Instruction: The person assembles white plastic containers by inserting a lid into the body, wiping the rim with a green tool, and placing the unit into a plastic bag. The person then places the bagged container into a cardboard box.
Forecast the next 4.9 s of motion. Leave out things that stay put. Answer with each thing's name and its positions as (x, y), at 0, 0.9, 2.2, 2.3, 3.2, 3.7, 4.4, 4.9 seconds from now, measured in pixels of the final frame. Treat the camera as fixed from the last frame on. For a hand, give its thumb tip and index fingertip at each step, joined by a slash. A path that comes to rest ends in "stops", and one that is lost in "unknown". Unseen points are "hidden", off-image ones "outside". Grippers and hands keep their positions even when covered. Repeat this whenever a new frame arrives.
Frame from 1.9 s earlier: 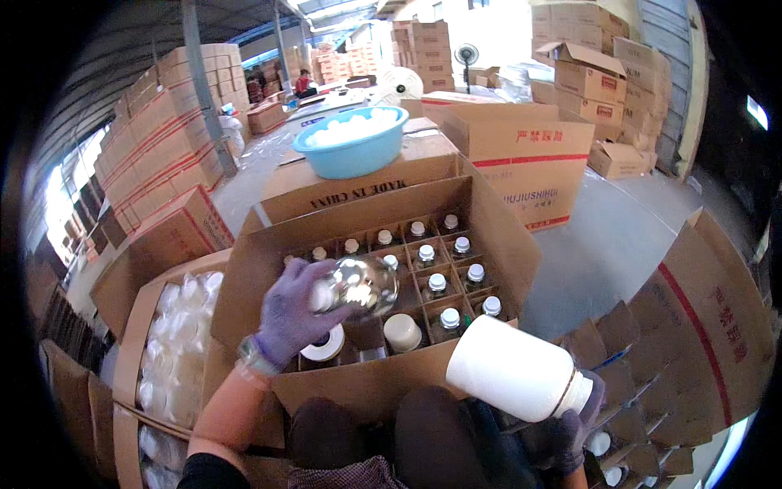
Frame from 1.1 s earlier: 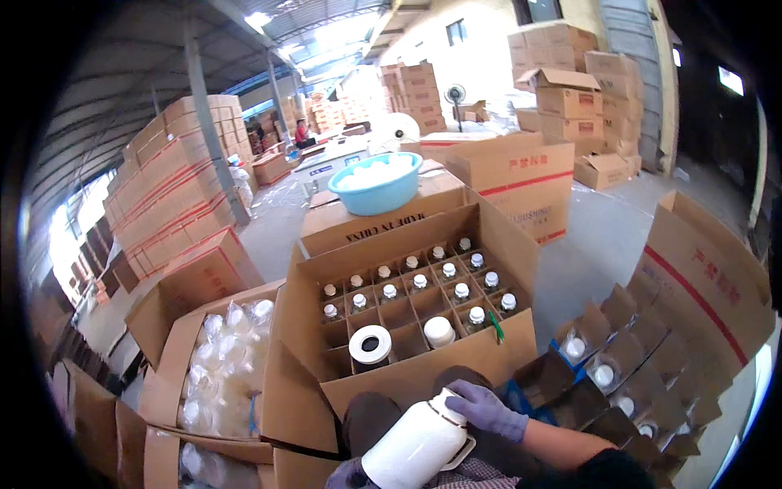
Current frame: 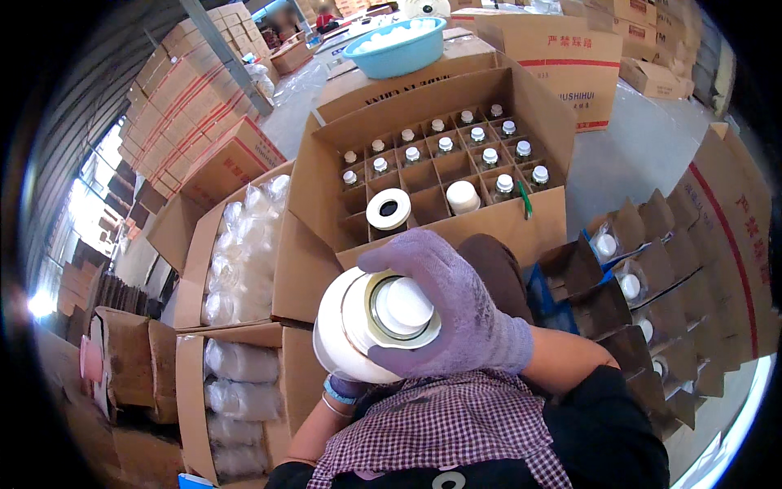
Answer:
white thermos jug body: (354, 328) (320, 276) (333, 291) (334, 291) (356, 272) (350, 265) (419, 281) (418, 294)
silver glass vacuum liner: (401, 308) (316, 233) (363, 323) (363, 324) hidden hidden (423, 269) hidden
white cup-shaped cap: (463, 197) (460, 196) (461, 276) (459, 278) (437, 297) (425, 278) hidden hidden
white round base with black center: (389, 209) (389, 209) (389, 209) (389, 209) (389, 209) (389, 209) (391, 202) (371, 212)
left hand: (395, 333)/(380, 283) (299, 315)/(310, 295) (308, 322)/(316, 298) (315, 323)/(319, 300) (313, 310)/(303, 293) (317, 291)/(309, 271) (403, 215)/(385, 196) (400, 233)/(381, 204)
right hand: (374, 344)/(373, 265) (464, 206)/(463, 179) (464, 325)/(475, 235) (463, 328)/(474, 238) (454, 258)/(414, 284) (458, 255)/(460, 248) (444, 262)/(435, 236) (392, 223)/(387, 198)

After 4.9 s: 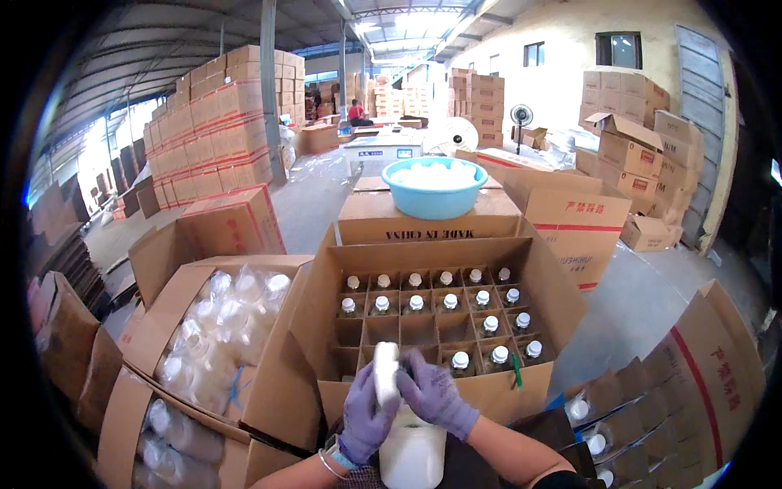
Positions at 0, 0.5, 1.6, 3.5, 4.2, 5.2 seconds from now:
white thermos jug body: (413, 456) (413, 456) (420, 454) outside (428, 484) (411, 463)
white round base with black center: (387, 373) (401, 382) (419, 377) (393, 456) (436, 437) (408, 426)
left hand: (412, 402)/(399, 367) (397, 408)/(401, 376) (413, 433)/(410, 379) (404, 430)/(409, 407) (408, 470)/(408, 438) (381, 465)/(388, 439)
right hand: (401, 383)/(401, 358) (413, 389)/(419, 353) (408, 395)/(413, 353) outside/(389, 473) (421, 463)/(404, 437) (517, 360)/(526, 358)

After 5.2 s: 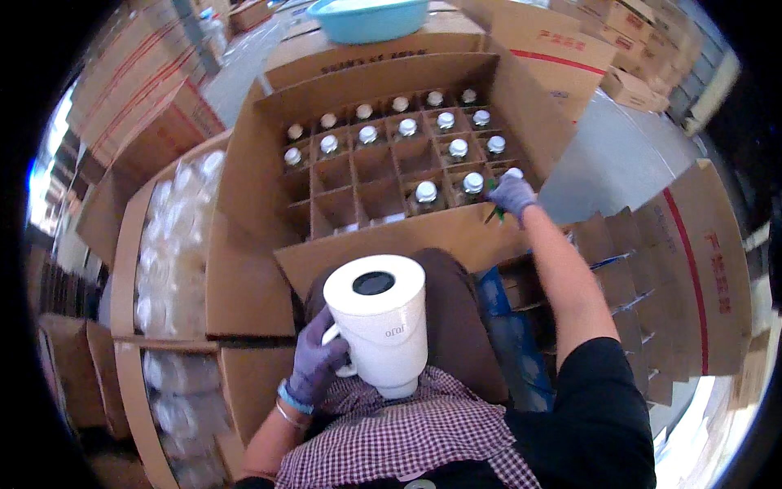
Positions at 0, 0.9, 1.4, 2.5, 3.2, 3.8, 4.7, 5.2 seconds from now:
white thermos jug body: (384, 333) (418, 375) (400, 390) (391, 316) (387, 318) (387, 318) (387, 318) (378, 327)
white cup-shaped cap: (397, 388) (371, 445) hidden (354, 404) (380, 412) (404, 418) hidden hidden
white round base with black center: (374, 284) (468, 321) (449, 349) (399, 257) (401, 259) hidden hidden (357, 283)
green-handled tool: (496, 208) (474, 344) (471, 352) hidden (514, 211) (495, 203) stops
clear plastic bag: hidden hidden hidden hidden (196, 202) (231, 165) (332, 206) (371, 301)
left hand: (349, 344)/(353, 307) (404, 389)/(413, 324) (374, 396)/(405, 330) (351, 328)/(331, 283) (174, 210)/(176, 217) (151, 67)/(175, 21) (303, 217)/(305, 205) (364, 373)/(341, 353)
right hand: (490, 191)/(501, 190) (470, 351)/(477, 329) (502, 389)/(496, 396) (493, 171)/(499, 161) (494, 191)/(502, 162) (270, 310)/(271, 212) (396, 199)/(394, 187) (430, 373)/(428, 365)

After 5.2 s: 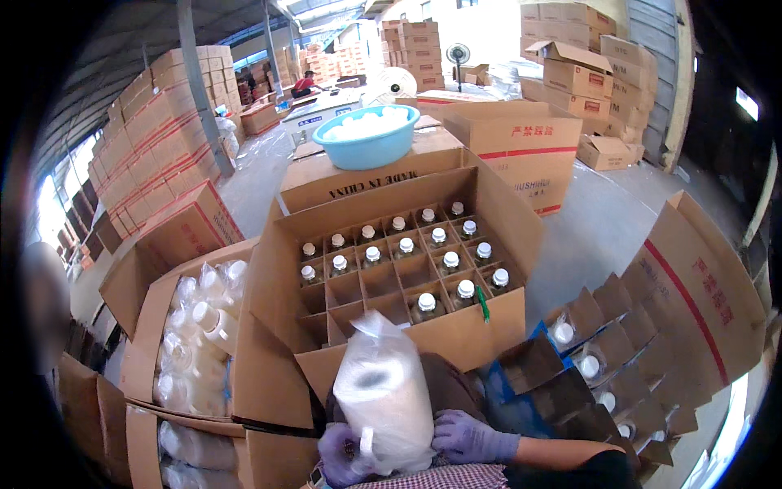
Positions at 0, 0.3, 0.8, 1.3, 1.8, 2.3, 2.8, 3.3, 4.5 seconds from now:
white thermos jug body: (389, 413) (397, 378) (514, 395) (661, 485) (633, 464) hidden hidden hidden hidden
white cup-shaped cap: hidden (431, 450) (590, 451) (631, 457) (646, 459) hidden hidden hidden hidden
clear plastic bag: (382, 394) (390, 366) (507, 380) (665, 479) (636, 454) hidden hidden hidden hidden
white thermos jug body: (220, 333) (220, 333) hidden hidden hidden hidden (229, 327) (193, 303) (309, 387)
white cup-shaped cap: (204, 315) (204, 315) hidden hidden hidden hidden (212, 313) (185, 264) (414, 303)
left hand: (378, 450)/(357, 436) (377, 399)/(381, 390) (571, 425)/(566, 424) outside (519, 452)/(534, 432) (306, 363)/(308, 348) (229, 329)/(223, 336) (207, 314)/(207, 315) (280, 418)/(283, 398)
right hand: (439, 452)/(436, 444) (412, 465)/(424, 421) (519, 440)/(550, 408) outside (633, 463)/(657, 455) (642, 417)/(658, 405) (606, 358)/(621, 343) (618, 311)/(627, 291) (398, 334)/(402, 312)

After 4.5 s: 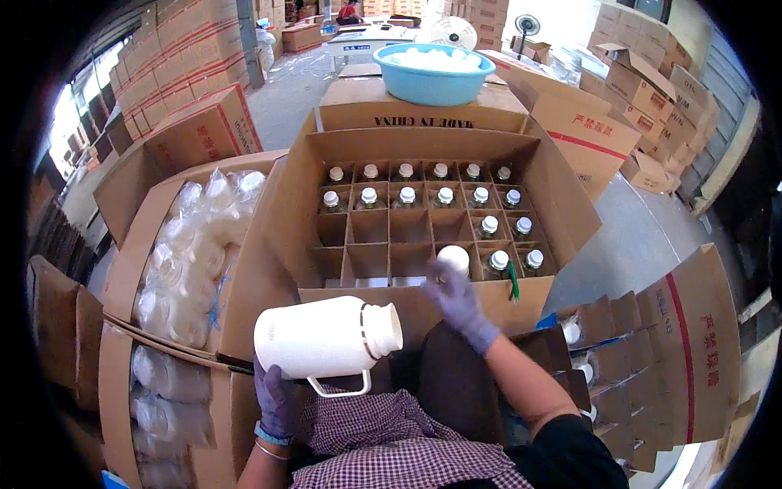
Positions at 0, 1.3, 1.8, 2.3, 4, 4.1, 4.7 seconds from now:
white thermos jug body: (318, 337) (469, 297) (462, 271) (470, 258) (404, 468) (404, 470) (384, 479)
white round base with black center: (260, 340) (342, 209) (370, 275) stops
silver glass vacuum liner: (331, 203) (331, 203) (326, 201) (324, 167) (433, 433) (434, 435) (401, 457)
left hand: (274, 366)/(278, 339) (348, 215)/(339, 221) (341, 201)/(328, 194) (320, 184)/(301, 146) (395, 444)/(381, 381) (394, 444)/(380, 382) (376, 430)/(372, 381)
right hand: (423, 290)/(431, 267) (518, 342)/(528, 327) (491, 329)/(527, 315) (500, 313)/(513, 291) (425, 486)/(472, 417) outside/(473, 422) outside/(418, 451)

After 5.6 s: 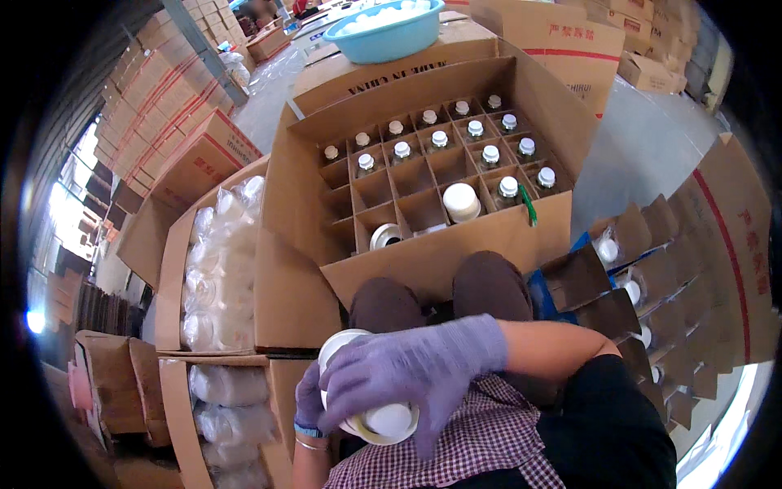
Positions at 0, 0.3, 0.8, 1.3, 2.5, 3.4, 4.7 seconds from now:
white thermos jug body: (342, 367) (330, 340) (330, 313) (415, 347) (436, 342) (436, 342) (423, 315)
white cup-shaped cap: (461, 202) (460, 202) (417, 293) (438, 396) (447, 384) (447, 384) hidden
white round base with black center: (386, 237) (386, 237) (386, 237) (386, 237) (372, 260) (379, 277) (414, 273)
silver glass vacuum liner: (389, 418) (396, 339) (401, 331) (407, 321) hidden hidden hidden
left hand: (316, 372)/(333, 361) (280, 360)/(292, 339) (292, 344)/(296, 321) (410, 367)/(406, 344) (362, 295)/(359, 258) (416, 328)/(392, 268) (388, 284)/(410, 279)
right hand: (407, 433)/(326, 399) (459, 207)/(454, 188) (435, 313)/(418, 266) (462, 295)/(460, 257) (387, 284)/(374, 226) (392, 288)/(377, 248) (430, 274)/(422, 272)

